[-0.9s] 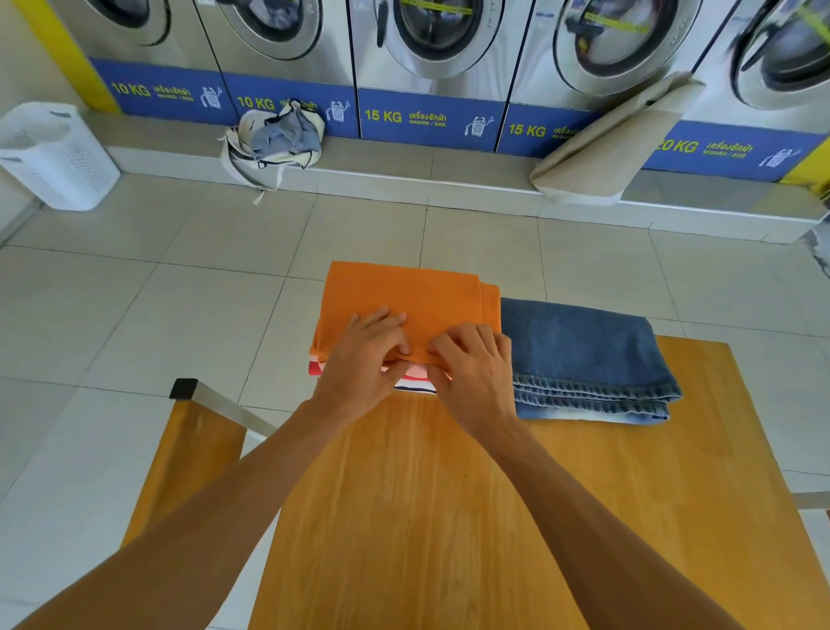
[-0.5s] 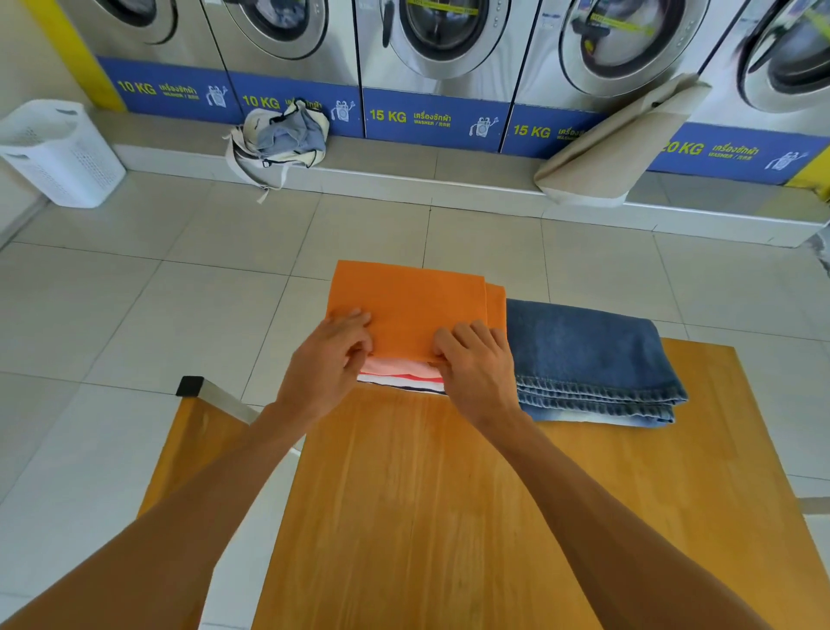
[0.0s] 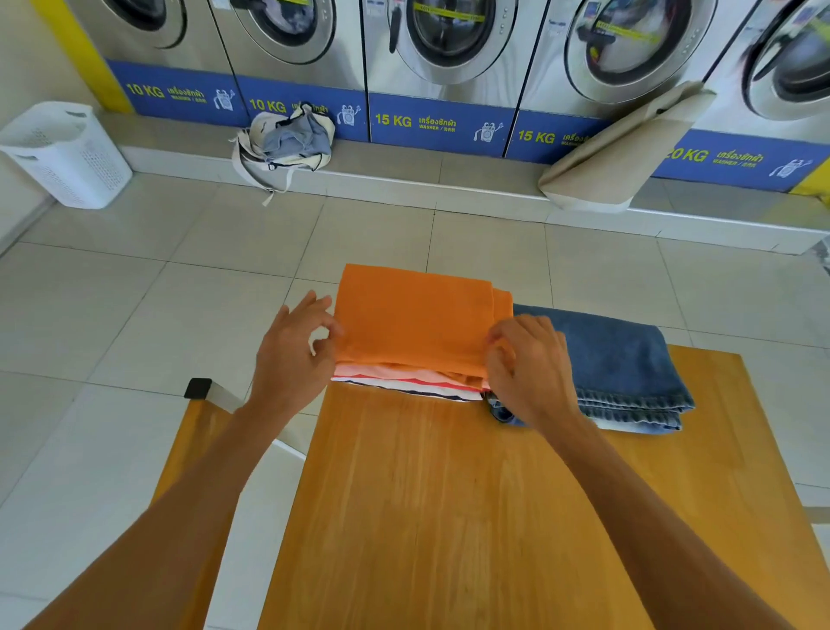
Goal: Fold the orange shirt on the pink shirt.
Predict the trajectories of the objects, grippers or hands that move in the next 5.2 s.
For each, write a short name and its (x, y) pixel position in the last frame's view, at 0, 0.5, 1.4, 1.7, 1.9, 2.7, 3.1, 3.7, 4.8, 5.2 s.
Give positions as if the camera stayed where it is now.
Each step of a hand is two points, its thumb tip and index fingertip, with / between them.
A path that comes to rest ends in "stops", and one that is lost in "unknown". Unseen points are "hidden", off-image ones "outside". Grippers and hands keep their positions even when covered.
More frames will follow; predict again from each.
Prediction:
left hand: (331, 334)/(340, 333) (353, 322)/(339, 292) (378, 288)/(366, 269) (367, 286)/(359, 272) (366, 287)/(360, 273) (358, 296)/(350, 278) (348, 291)/(335, 281) (349, 283)/(336, 293) (394, 297)/(383, 272) (373, 293)/(362, 272)
right hand: (500, 345)/(489, 342) (491, 336)/(510, 310) (432, 304)/(441, 277) (462, 302)/(479, 281) (472, 306)/(494, 290) (474, 310)/(494, 292) (475, 308)/(500, 290) (490, 304)/(499, 321) (490, 292)/(506, 272) (439, 308)/(459, 281)

